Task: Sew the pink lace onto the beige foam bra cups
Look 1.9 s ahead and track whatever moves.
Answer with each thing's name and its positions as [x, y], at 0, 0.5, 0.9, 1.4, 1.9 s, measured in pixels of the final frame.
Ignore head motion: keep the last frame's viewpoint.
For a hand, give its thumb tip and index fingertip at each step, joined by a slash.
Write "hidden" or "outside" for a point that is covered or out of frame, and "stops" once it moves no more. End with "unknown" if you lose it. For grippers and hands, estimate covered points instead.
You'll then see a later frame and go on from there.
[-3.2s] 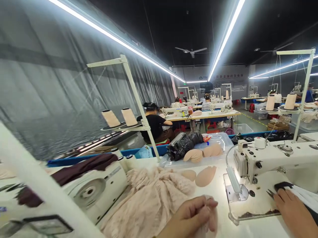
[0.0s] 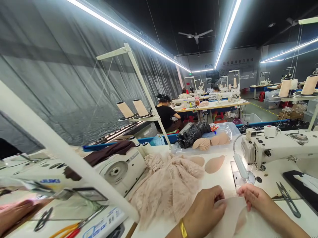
beige foam bra cup: [234, 215] [238, 206] [240, 200] [243, 194] [245, 193]
pink lace piece: [242, 223] [229, 203] [222, 191] [216, 180] [216, 181]

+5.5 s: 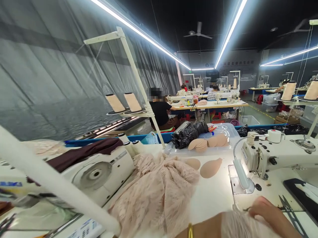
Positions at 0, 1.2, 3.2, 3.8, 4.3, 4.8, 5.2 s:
beige foam bra cup: hidden hidden [244, 188] [247, 196] [245, 197] [247, 197] [249, 197]
pink lace piece: [243, 225] [260, 213] [249, 206] [250, 196] [255, 195] [251, 192] [251, 192]
left hand: [252, 237]/outside [254, 230]/[250, 210] [234, 201]/[238, 198] [248, 212]/[242, 194] [240, 218]/[238, 205] unknown

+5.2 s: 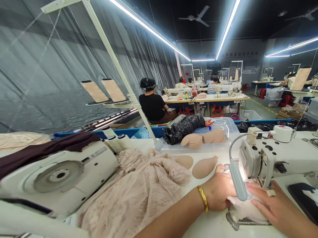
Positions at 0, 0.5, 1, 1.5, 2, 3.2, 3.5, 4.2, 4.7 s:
beige foam bra cup: [247, 206] [244, 203] [247, 205] [241, 198] [233, 185] [228, 176] stops
pink lace piece: hidden hidden hidden hidden hidden outside [195, 226] outside outside
left hand: [230, 198]/[234, 200] [232, 198]/[235, 199] [232, 202]/[236, 202] [235, 206]/[233, 204] [244, 221]/[236, 222] outside/[167, 223] outside [209, 232]/[205, 235] [212, 209]/[209, 211]
right hand: [254, 200]/[245, 188] [257, 196]/[252, 191] [258, 197]/[252, 188] [259, 200]/[253, 196] [254, 214]/[254, 223] unknown

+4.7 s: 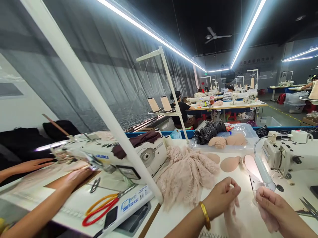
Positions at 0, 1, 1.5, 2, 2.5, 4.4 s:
pink lace piece: [241, 215] [247, 212] [242, 222] [255, 217] [236, 180] [234, 170]
beige foam bra cup: [213, 158] [217, 150] [240, 194] [250, 216] [249, 195] [264, 196]
left hand: [240, 188]/[237, 191] [214, 148]/[215, 149] [233, 192]/[232, 184] [259, 213]/[246, 199] [250, 215]/[245, 207] [261, 192]/[259, 189]
right hand: [256, 193]/[259, 207] [255, 188]/[255, 199] [253, 195]/[254, 200] [269, 198]/[271, 208] [262, 199]/[260, 206] [274, 193]/[263, 189]

